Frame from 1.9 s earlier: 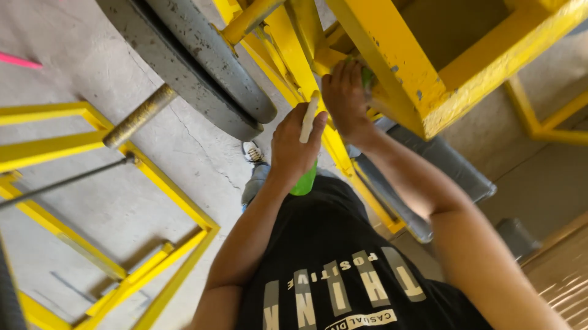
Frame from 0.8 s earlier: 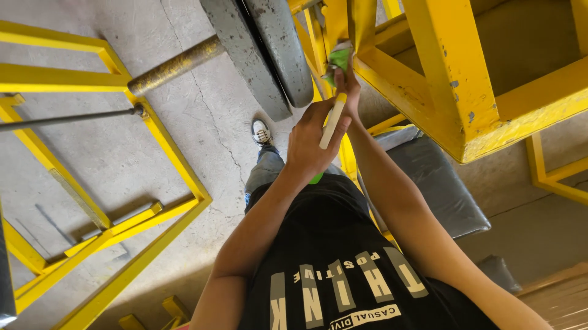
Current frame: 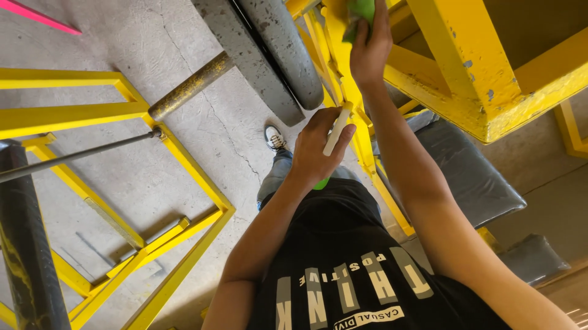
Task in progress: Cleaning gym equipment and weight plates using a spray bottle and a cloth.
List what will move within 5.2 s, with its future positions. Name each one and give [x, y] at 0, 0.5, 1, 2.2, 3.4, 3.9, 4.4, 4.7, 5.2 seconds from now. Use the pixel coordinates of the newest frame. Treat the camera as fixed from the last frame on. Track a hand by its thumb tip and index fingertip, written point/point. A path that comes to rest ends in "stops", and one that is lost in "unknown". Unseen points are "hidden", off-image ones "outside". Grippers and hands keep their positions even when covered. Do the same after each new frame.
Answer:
green spray bottle with white nozzle: [330, 148] [327, 150] [345, 150] [410, 53] outside outside outside outside outside
green and white cloth: [360, 16] [361, 5] [330, 48] [485, 31] outside outside outside outside outside
left hand: [351, 127]/[344, 111] [350, 128]/[346, 113] [370, 126]/[362, 109] outside outside outside outside outside outside
right hand: [363, 24]/outside [353, 22]/outside [340, 66]/[340, 39] [490, 55]/[473, 4] outside outside outside outside outside

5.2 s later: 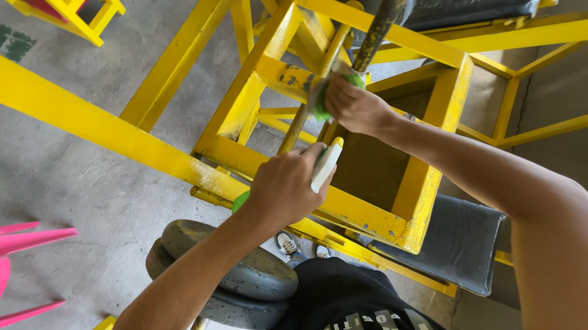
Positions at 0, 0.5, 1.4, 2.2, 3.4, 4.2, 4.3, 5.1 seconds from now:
green spray bottle with white nozzle: [294, 182] [346, 193] [418, 268] outside outside outside outside [307, 322]
green and white cloth: [333, 93] [429, 137] [451, 144] [424, 205] [332, 216] [324, 255] [304, 242] [294, 216]
left hand: [332, 168]/[321, 155] [391, 184]/[380, 167] [452, 249]/[432, 231] [399, 300]/[387, 294] [339, 322]/[335, 315] [356, 322]/[344, 314] [348, 320]/[335, 311] [306, 308]/[298, 300]
right hand: [337, 104]/[344, 93] [422, 167]/[417, 140] [445, 167]/[437, 150] [416, 226]/[415, 210] [328, 237]/[325, 231] [334, 263]/[324, 271] [320, 253]/[308, 257] [301, 229]/[290, 222]

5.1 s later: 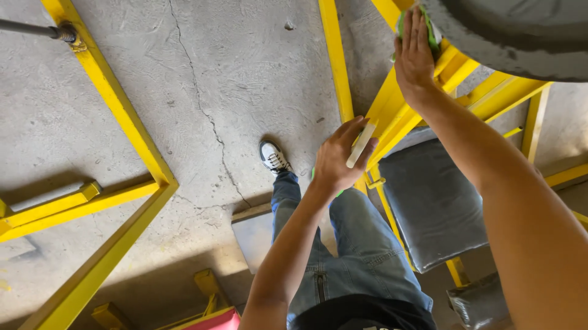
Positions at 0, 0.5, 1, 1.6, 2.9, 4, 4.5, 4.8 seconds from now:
green spray bottle with white nozzle: [349, 159] [336, 137] [361, 141] [366, 160] [363, 178] [388, 194] [408, 179] [408, 180]
green and white cloth: [418, 29] [387, 1] [421, 15] [384, 89] hidden [376, 118] [464, 123] [423, 117]
left hand: [374, 140]/[364, 121] [351, 120]/[345, 104] [380, 124]/[376, 107] [385, 141]/[381, 128] [376, 161]/[369, 152] [402, 177]/[396, 168] [419, 166]/[415, 155] [419, 167]/[417, 155]
right hand: [401, 57]/[397, 33] [369, 17]/[370, 8] [426, 72]/[427, 57] [380, 109]/[384, 98] [380, 109]/[385, 96] [366, 135]/[373, 131] [456, 131]/[456, 121] [402, 129]/[418, 118]

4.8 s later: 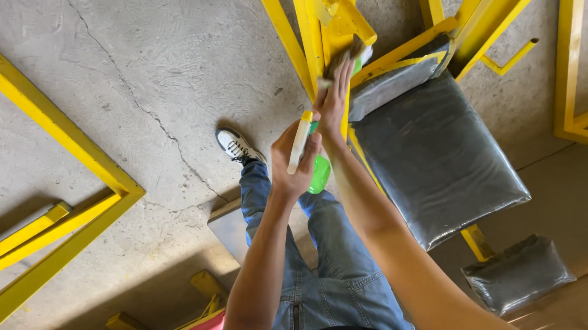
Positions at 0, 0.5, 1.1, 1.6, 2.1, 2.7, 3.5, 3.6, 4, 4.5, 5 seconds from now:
green spray bottle with white nozzle: [309, 153] [310, 158] [323, 146] [291, 135] [318, 130] [347, 162] [337, 155] [343, 154] [343, 154] [342, 171] [355, 176]
green and white cloth: [351, 60] [350, 49] outside outside [350, 50] [354, 107] [348, 114] [350, 105] [340, 129] [351, 147] [362, 152]
left hand: [318, 133]/[318, 116] [321, 135]/[319, 118] [343, 111]/[339, 87] [315, 100]/[312, 78] [348, 104]/[346, 88] [380, 144]/[365, 130] [359, 145]/[349, 139] [365, 144]/[355, 136] [366, 151]/[356, 143] [362, 172]/[354, 164] [375, 169]/[367, 162]
right hand: [328, 83]/[343, 62] [334, 67]/[353, 43] outside outside [368, 48]/[373, 16] [354, 107]/[360, 92] [336, 116]/[352, 107] [338, 118]/[356, 99] [335, 139]/[349, 125] [348, 159]/[358, 147] [353, 164]/[364, 150]

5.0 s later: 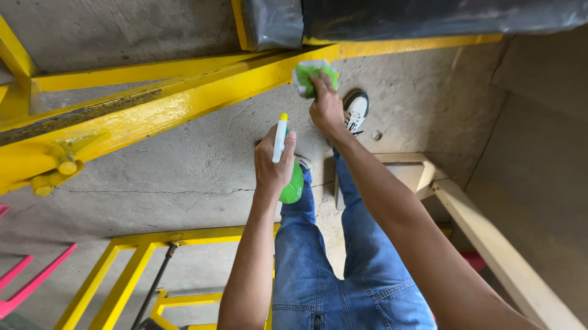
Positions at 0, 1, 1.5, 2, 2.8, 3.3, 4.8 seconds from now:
green spray bottle with white nozzle: [286, 159] [291, 95] [240, 48] [241, 28] outside outside [351, 63]
green and white cloth: [314, 78] [331, 10] outside outside outside outside outside
left hand: [293, 130]/[288, 124] [289, 59]/[286, 58] [234, 1]/[234, 4] outside outside outside [361, 19]/[357, 34]
right hand: [322, 98]/[314, 73] [334, 23]/[330, 16] [258, 5]/outside outside outside outside outside

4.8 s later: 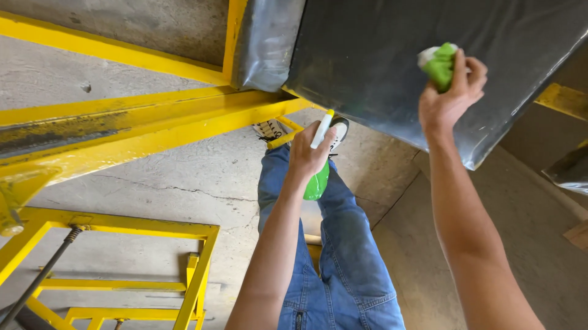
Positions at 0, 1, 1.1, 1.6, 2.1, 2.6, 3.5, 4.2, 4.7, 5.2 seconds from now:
green spray bottle with white nozzle: [317, 156] [293, 146] [289, 148] [320, 152] [347, 170] [388, 202] [465, 219] [503, 213] [584, 247] outside
green and white cloth: [439, 64] [305, 75] [316, 96] [348, 63] [406, 95] [469, 130] [525, 89] [544, 52] [488, 167] [531, 248]
left hand: [335, 129]/[329, 132] [303, 124]/[300, 118] [301, 126]/[298, 121] [337, 133]/[332, 126] [374, 155]/[366, 149] [424, 194]/[413, 170] [500, 212]/[475, 191] [540, 201]/[517, 184] outside outside
right hand: [435, 78]/[453, 49] [291, 96]/[289, 72] [309, 126]/[298, 105] [337, 79]/[332, 54] [434, 66]/[434, 76] [447, 148]/[463, 121] [517, 98]/[538, 83] [536, 63]/[567, 46] [480, 185]/[505, 158] [525, 258]/[548, 241]

